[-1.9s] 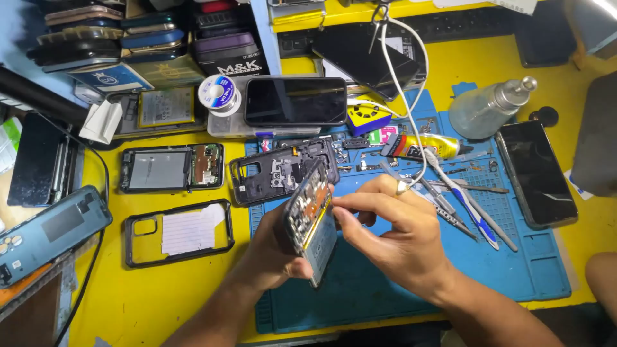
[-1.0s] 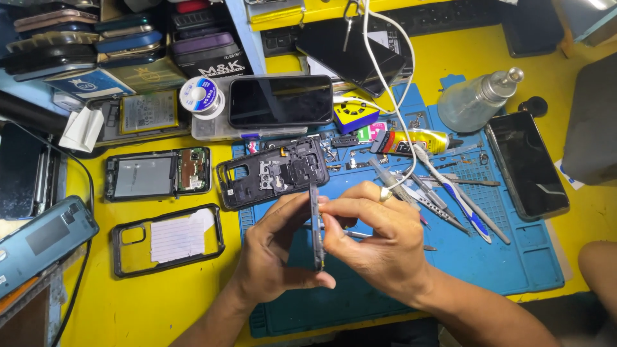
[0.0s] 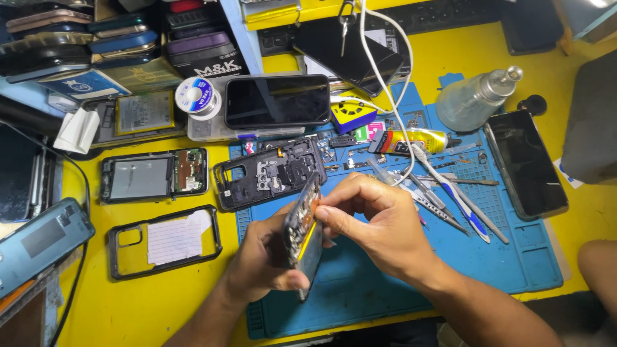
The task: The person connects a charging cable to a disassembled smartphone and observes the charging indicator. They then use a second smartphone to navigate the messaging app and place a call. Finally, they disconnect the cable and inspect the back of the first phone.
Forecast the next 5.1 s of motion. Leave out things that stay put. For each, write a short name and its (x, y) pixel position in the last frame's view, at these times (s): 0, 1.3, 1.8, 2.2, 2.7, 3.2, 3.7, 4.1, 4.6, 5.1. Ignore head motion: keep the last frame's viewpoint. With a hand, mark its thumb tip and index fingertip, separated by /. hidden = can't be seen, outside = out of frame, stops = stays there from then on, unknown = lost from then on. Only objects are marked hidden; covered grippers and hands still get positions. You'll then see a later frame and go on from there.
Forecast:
disassembled black smartphone: (305, 233) (217, 202) (209, 216) (205, 215) (252, 206) (290, 180) (262, 187) (256, 186) (257, 184) (203, 182)
long white charging cable: (390, 101) (357, 133) (359, 138) (357, 140) (351, 98) (341, 82) (325, 79) (328, 83) (342, 128) (341, 96)
left hand: (305, 281)/(326, 229) (184, 223)/(224, 161) (188, 255)/(215, 173) (197, 247)/(214, 174) (275, 242)/(243, 171) (343, 215)/(343, 186) (303, 201)/(307, 195) (295, 200)/(301, 194) (295, 199)/(298, 203) (262, 184)/(263, 182)
right hand: (318, 215)/(326, 211) (314, 248)/(309, 233) (317, 256)/(313, 243) (310, 255)/(305, 241) (295, 229)/(287, 211) (333, 195)/(324, 173) (328, 208)/(330, 198) (332, 201)/(324, 196) (332, 203)/(331, 196) (301, 232)/(310, 232)

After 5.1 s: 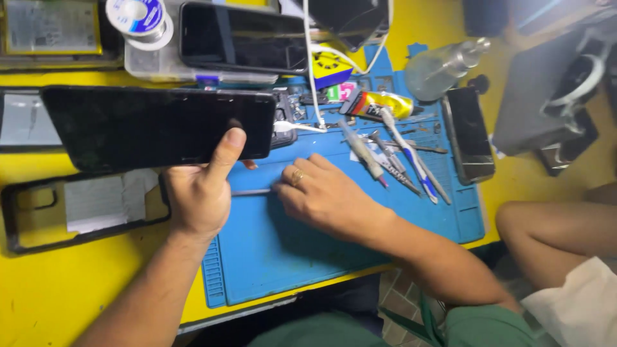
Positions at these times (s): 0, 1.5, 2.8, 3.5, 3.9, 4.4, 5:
disassembled black smartphone: (162, 127) (238, 144) (245, 143) (249, 139) (249, 138) (244, 138) (239, 134)
left hand: (238, 135)/(238, 134) (285, 160)/(284, 147) (287, 157)/(288, 153) (291, 157)/(291, 163) (291, 161)/(292, 152) (288, 161)/(290, 147) (285, 155)/(284, 153)
right hand: (277, 193)/(287, 193) (370, 84)/(364, 78) (386, 95)/(387, 87) (384, 104)/(385, 96) (383, 105)/(383, 98) (376, 109)/(376, 103) (367, 119)/(365, 114)

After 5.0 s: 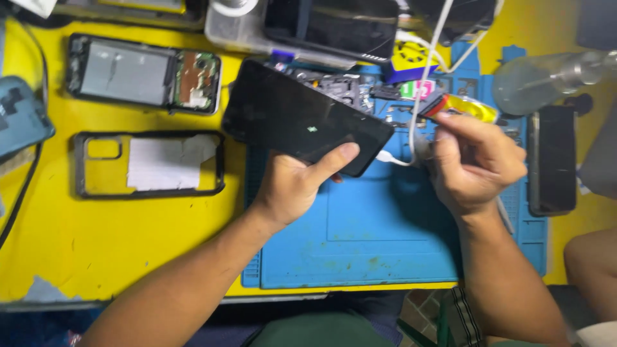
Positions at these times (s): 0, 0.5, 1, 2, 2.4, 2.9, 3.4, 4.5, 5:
disassembled black smartphone: (307, 120) (317, 132) (342, 149) (302, 134) (316, 148) (334, 152) (329, 138) stops
flux syringe with pink tip: hidden hidden hidden (440, 159) (458, 177) (477, 158) (454, 169) (525, 149) (525, 149)
left hand: (351, 151)/(349, 148) (365, 160)/(361, 156) (383, 193)/(380, 179) (338, 168)/(344, 164) (356, 181)/(363, 188) (370, 180)/(375, 180) (364, 170)/(368, 158) (372, 170)/(371, 165) (367, 171)/(365, 175)
right hand: (445, 126)/(445, 119) (406, 152)/(396, 134) (395, 163)/(386, 150) (491, 102)/(494, 107) (453, 196)/(464, 182) (470, 167)/(492, 162) (457, 185)/(469, 176) (455, 253)/(454, 246) unknown

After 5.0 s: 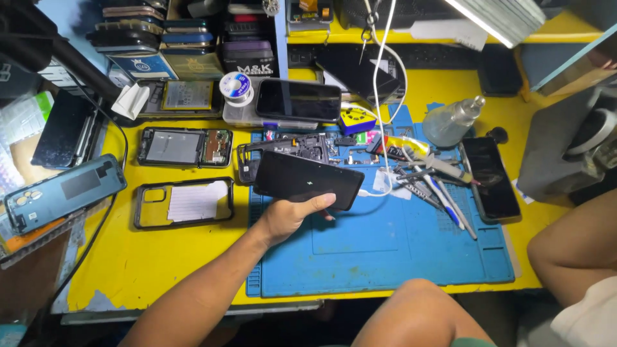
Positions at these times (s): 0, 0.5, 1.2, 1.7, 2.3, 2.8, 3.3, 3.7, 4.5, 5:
disassembled black smartphone: (308, 180) (308, 182) (311, 175) (313, 176) (315, 180) (316, 187) (314, 185) (313, 186) (312, 192) (312, 192)
left hand: (335, 198)/(336, 204) (334, 197)/(337, 202) (338, 194)/(342, 191) (338, 194)/(341, 188) (338, 196)/(343, 191) (332, 202)/(342, 195) (328, 199)/(338, 197) (332, 201)/(341, 196) (338, 203)/(342, 204) (338, 204)/(342, 205)

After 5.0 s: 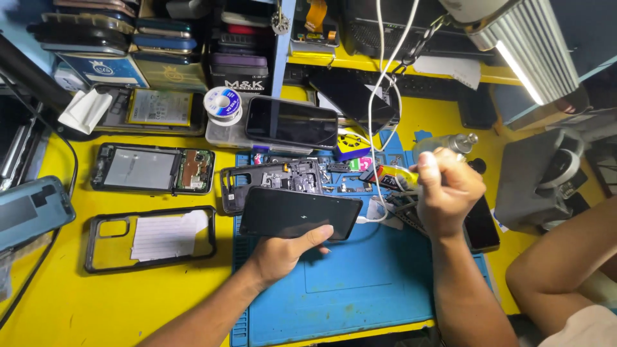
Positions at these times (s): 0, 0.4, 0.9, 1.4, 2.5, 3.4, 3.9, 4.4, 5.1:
disassembled black smartphone: (301, 214) (287, 208) (280, 208) (282, 209) (249, 183) stops
smartphone in grey case: (292, 122) (292, 122) (288, 121) (361, 129) (414, 173) (410, 155) stops
white charging cable with worn plug: hidden hidden hidden hidden (435, 241) (391, 219) stops
left hand: (330, 228)/(333, 228) (315, 239)/(322, 229) (317, 240)/(324, 228) (318, 246)/(327, 225) (276, 204)/(282, 201) (287, 208)/(293, 194) stops
right hand: (423, 149)/(415, 174) (394, 142)/(393, 138) (297, 154)/(296, 100) (360, 174)/(382, 115) (438, 182)/(413, 150) (419, 175)/(410, 145) (400, 201)/(413, 147) (407, 187)/(413, 147) (414, 191)/(410, 147)

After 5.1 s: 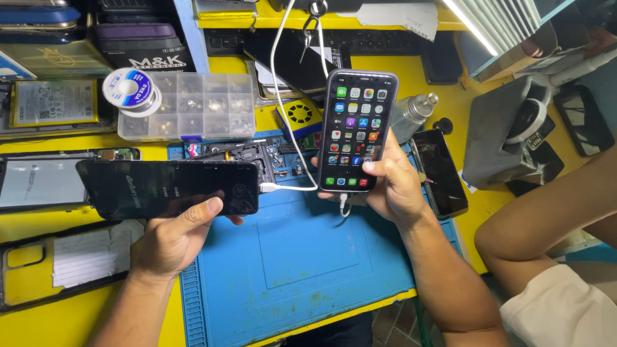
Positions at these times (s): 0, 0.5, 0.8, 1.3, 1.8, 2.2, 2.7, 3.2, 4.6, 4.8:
smartphone in grey case: (357, 131) (357, 133) (361, 134) (363, 134) (374, 137) (372, 135) (372, 133) stops
right hand: (364, 171)/(357, 119) (363, 177)/(358, 117) (363, 175)/(361, 119) (369, 162)/(363, 123) (386, 137)/(367, 125) (391, 136)/(368, 123) (391, 138)/(370, 120) (392, 139)/(369, 118) (393, 137)/(372, 108) (393, 137)/(371, 109)

